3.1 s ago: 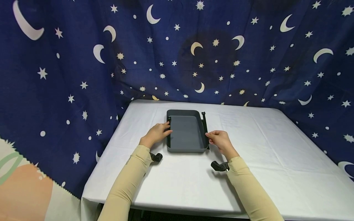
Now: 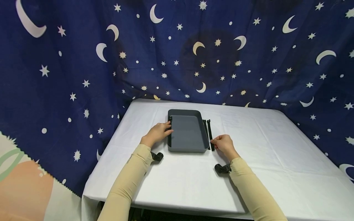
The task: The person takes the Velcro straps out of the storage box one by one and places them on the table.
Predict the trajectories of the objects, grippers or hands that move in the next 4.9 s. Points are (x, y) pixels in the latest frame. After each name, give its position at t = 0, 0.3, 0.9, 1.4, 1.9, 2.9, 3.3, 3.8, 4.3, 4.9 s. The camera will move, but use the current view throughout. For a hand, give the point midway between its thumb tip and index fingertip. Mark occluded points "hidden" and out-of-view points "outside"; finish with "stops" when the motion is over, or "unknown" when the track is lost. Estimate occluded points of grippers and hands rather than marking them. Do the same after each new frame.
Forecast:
right hand: (217, 143) (218, 143) (218, 144) (218, 144) (218, 140) (211, 135) (210, 135) (207, 134) (205, 134) (201, 135)

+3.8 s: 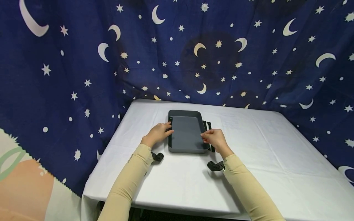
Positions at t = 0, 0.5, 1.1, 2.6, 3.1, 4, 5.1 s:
right hand: (208, 135) (205, 135) (202, 136) (191, 138) (187, 138) (183, 140) (177, 142)

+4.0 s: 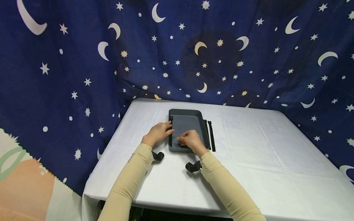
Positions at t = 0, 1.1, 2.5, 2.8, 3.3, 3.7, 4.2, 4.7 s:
right hand: (183, 139) (177, 141) (175, 140) (176, 140) (176, 140) (178, 139) (180, 139) (181, 138)

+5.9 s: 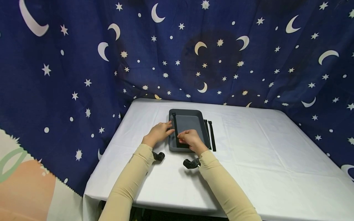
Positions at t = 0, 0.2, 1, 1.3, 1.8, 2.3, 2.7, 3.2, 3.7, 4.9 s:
black Velcro strap: (176, 128) (176, 128) (178, 127) (179, 126) (180, 127) (183, 127) (185, 126) (186, 126) (186, 126) (189, 126)
right hand: (183, 136) (183, 136) (185, 135) (186, 135) (188, 135) (192, 135) (193, 136) (194, 136) (195, 136) (197, 136)

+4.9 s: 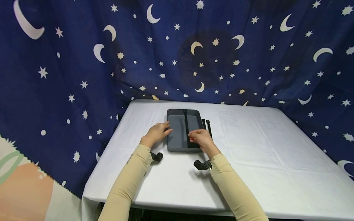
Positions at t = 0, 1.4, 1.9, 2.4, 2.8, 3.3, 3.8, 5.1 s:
black Velcro strap: (187, 125) (189, 124) (191, 124) (193, 124) (195, 124) (197, 124) (199, 124) (205, 125)
right hand: (195, 135) (198, 134) (200, 133) (202, 133) (203, 134) (205, 134) (208, 134) (214, 136)

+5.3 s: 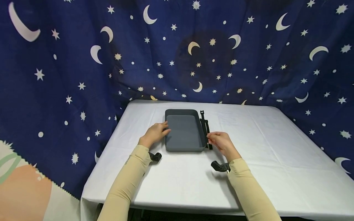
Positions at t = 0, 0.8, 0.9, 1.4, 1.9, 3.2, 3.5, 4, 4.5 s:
black Velcro strap: (205, 126) (207, 127) (208, 127) (210, 128) (212, 129) (213, 130) stops
right hand: (213, 136) (216, 137) (217, 137) (219, 139) (221, 138) (222, 140) stops

